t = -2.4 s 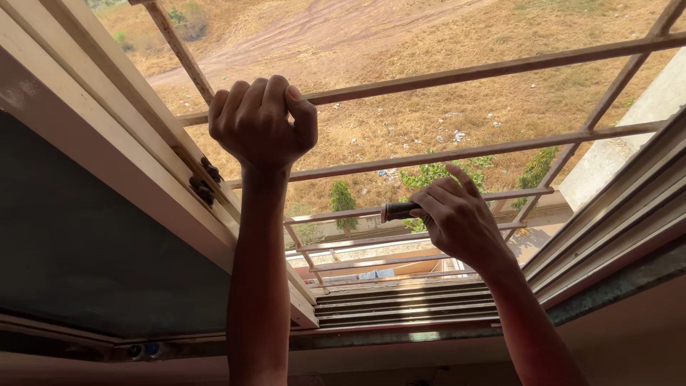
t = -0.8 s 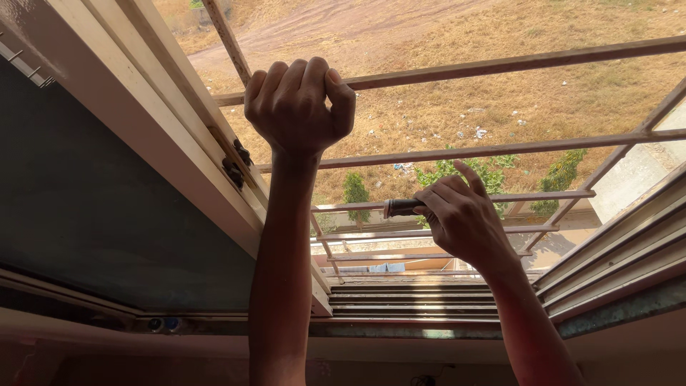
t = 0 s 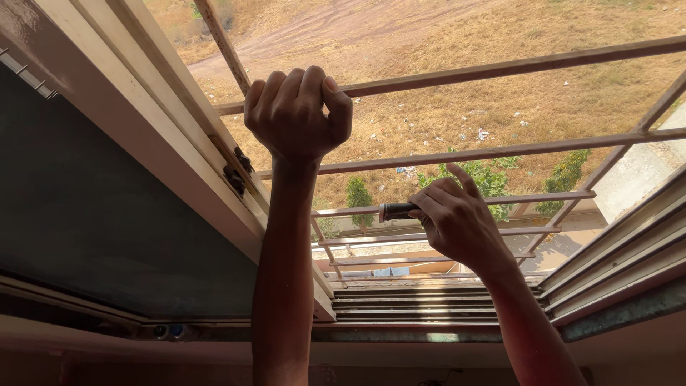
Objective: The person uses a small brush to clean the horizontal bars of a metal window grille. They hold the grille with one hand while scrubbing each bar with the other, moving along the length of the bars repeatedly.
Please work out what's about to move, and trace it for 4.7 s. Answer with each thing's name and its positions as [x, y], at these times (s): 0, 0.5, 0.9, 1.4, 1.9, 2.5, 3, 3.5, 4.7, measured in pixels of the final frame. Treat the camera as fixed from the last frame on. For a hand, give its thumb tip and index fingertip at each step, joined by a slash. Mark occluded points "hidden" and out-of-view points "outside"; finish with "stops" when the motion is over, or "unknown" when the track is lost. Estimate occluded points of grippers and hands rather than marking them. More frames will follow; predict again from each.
folded black sandpaper: [400, 211] [377, 213] [355, 215] [328, 219] [369, 215] [493, 206] [534, 201] [473, 204] [409, 212]
right hand: [415, 214]/[415, 203] [390, 214]/[391, 206] [366, 217]/[368, 209] [334, 219]/[337, 214] [382, 217]/[384, 209] [518, 208]/[509, 198] [564, 203]/[551, 186] [489, 208]/[487, 195] [426, 212]/[425, 202]

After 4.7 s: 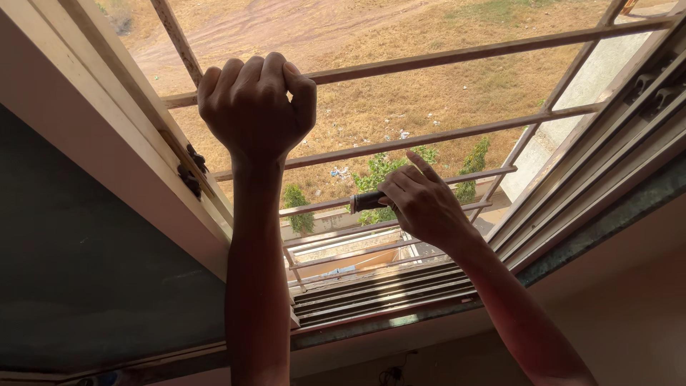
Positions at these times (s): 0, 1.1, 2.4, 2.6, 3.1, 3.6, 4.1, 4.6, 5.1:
folded black sandpaper: [370, 200] [462, 182] [429, 187] [414, 189] [457, 183] [399, 195] [439, 187] [409, 194] [424, 190]
right hand: [385, 198]/[383, 189] [472, 183]/[473, 172] [443, 187]/[439, 175] [431, 190]/[426, 178] [471, 184]/[469, 170] [415, 194]/[412, 184] [461, 185]/[454, 174] [424, 191]/[422, 182] [444, 188]/[440, 179]

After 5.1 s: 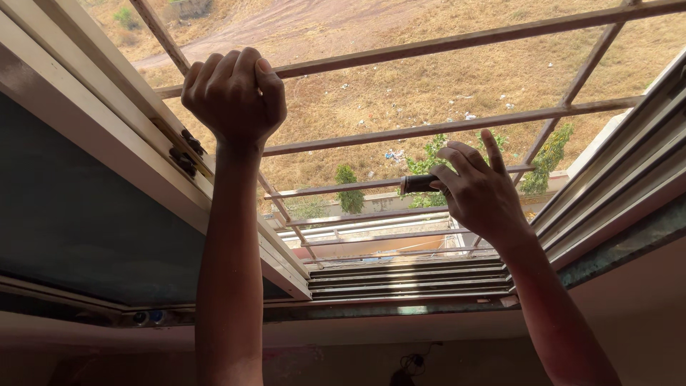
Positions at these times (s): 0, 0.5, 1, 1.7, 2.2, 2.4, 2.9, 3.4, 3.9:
folded black sandpaper: [419, 183] [413, 184] [367, 189] [397, 184] [387, 184] [385, 183] [381, 191] [379, 187] [328, 194]
right hand: [440, 183]/[437, 173] [434, 183]/[429, 174] [381, 190]/[381, 180] [413, 188]/[408, 177] [392, 190]/[394, 184] [389, 192]/[393, 188] [387, 195]/[381, 182] [376, 193]/[379, 186] [326, 197]/[333, 194]

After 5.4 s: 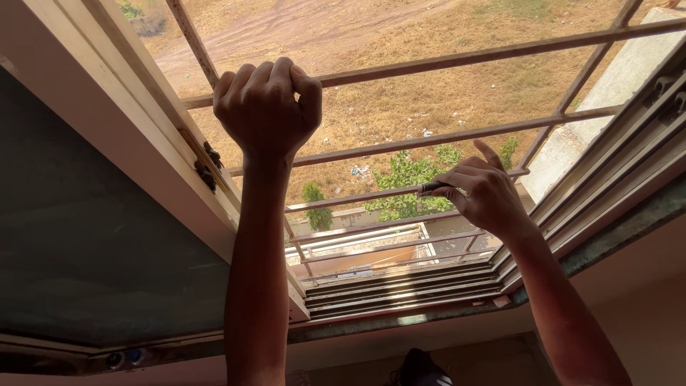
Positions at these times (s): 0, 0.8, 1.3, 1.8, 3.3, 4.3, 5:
folded black sandpaper: [435, 188] [356, 201] [406, 192] [436, 187] [437, 187] [430, 188] [353, 201]
right hand: [437, 191]/[437, 183] [361, 205]/[362, 200] [410, 198]/[410, 189] [439, 194]/[437, 186] [442, 191]/[441, 185] [433, 193]/[433, 184] [358, 204]/[358, 198]

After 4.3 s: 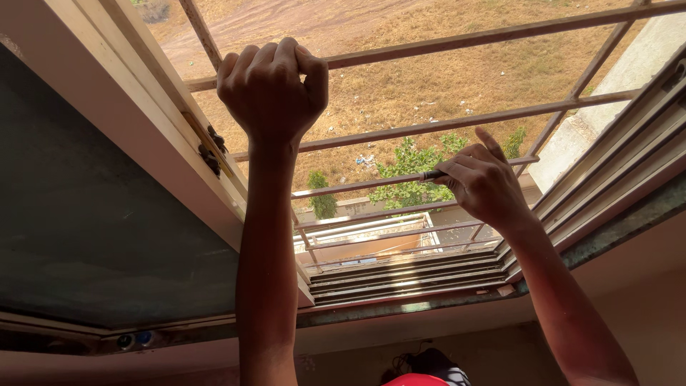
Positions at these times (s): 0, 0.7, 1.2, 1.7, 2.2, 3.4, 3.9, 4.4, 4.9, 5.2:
folded black sandpaper: [436, 175] [359, 188] [426, 176] [467, 169] [427, 176] [398, 181] [448, 172] [417, 176] [384, 182] [413, 178]
left hand: [293, 49]/[290, 79] [291, 45]/[289, 80] [294, 50]/[291, 80] [292, 48]/[290, 81] [290, 48]/[290, 80] [290, 53]/[290, 78] [288, 54]/[289, 81] [286, 53]/[288, 81] [297, 54]/[294, 71] [348, 186]/[344, 164]
right hand: [440, 180]/[439, 171] [364, 191]/[363, 185] [428, 180]/[430, 173] [468, 177]/[467, 165] [433, 179]/[431, 173] [404, 185]/[403, 179] [450, 177]/[452, 168] [420, 182]/[421, 173] [388, 188]/[389, 180] [418, 183]/[420, 175]

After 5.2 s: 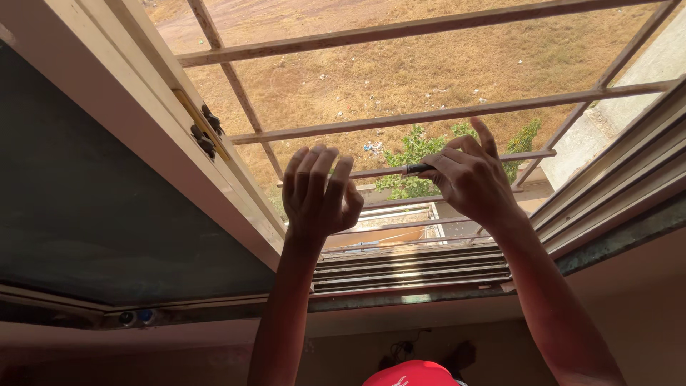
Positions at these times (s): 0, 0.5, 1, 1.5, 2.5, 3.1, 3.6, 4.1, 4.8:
folded black sandpaper: [420, 168] [468, 162] [430, 166] [435, 171] [445, 170] [426, 172] [362, 181] [404, 175] [413, 173]
left hand: [350, 174]/[347, 151] [332, 195]/[324, 170] [413, 212]/[391, 187] [425, 179]/[429, 172] [441, 174]/[445, 168] [421, 176]/[425, 170] [358, 186]/[363, 182] [400, 180]/[405, 175] [408, 178]/[411, 172]
right hand: [425, 174]/[427, 166] [469, 168]/[470, 158] [429, 174]/[432, 163] [460, 178]/[450, 152] [513, 88]/[532, 116] [535, 78]/[532, 113] stops

